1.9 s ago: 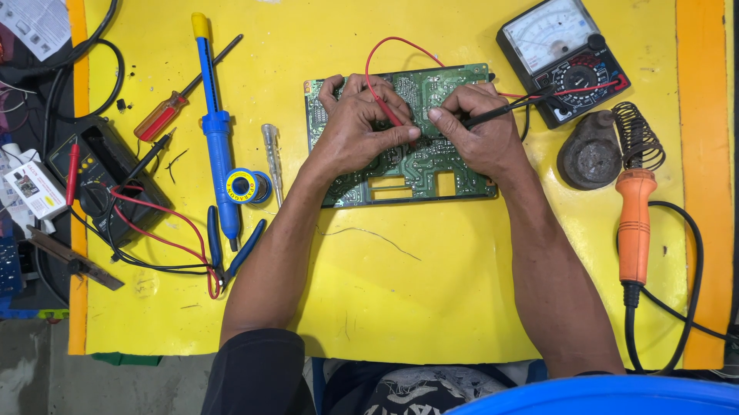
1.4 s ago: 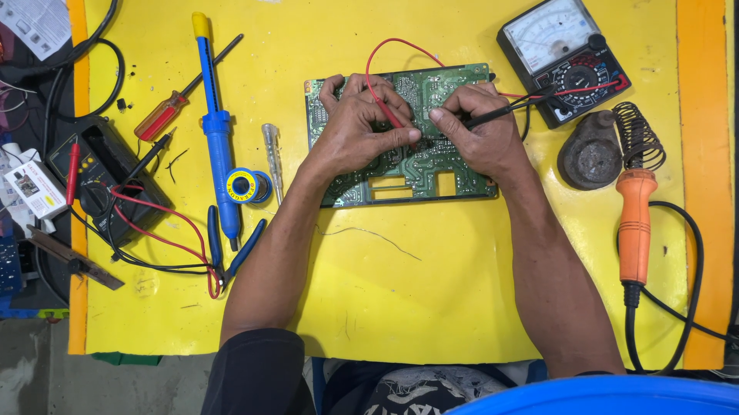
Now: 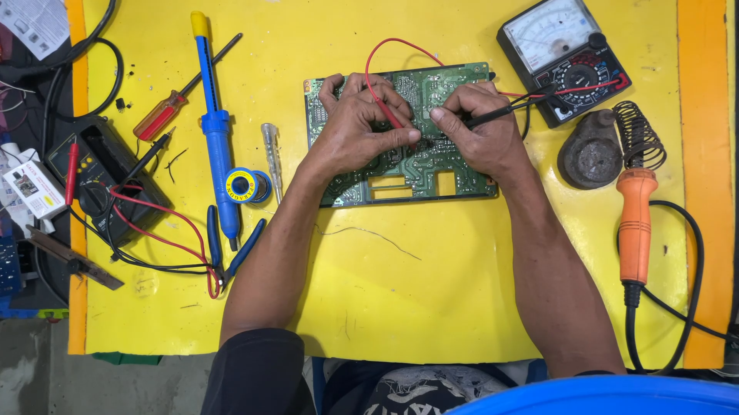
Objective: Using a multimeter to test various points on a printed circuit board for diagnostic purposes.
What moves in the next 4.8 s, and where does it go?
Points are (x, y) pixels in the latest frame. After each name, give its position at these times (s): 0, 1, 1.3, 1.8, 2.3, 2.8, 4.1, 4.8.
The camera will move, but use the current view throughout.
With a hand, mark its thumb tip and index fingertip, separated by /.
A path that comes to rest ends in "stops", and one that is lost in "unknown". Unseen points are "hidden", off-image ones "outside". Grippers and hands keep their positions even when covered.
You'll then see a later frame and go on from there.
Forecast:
black multimeter probe: (488, 115) (490, 115) (490, 115) (490, 115) (490, 115) (490, 115) (489, 115) (520, 98)
right hand: (432, 111)/(452, 125) (432, 111)/(452, 125) (434, 114)/(453, 126) (433, 113)/(452, 126) (433, 113)/(451, 126) (433, 112)/(453, 126) (431, 109)/(451, 124) (459, 94)/(474, 109)

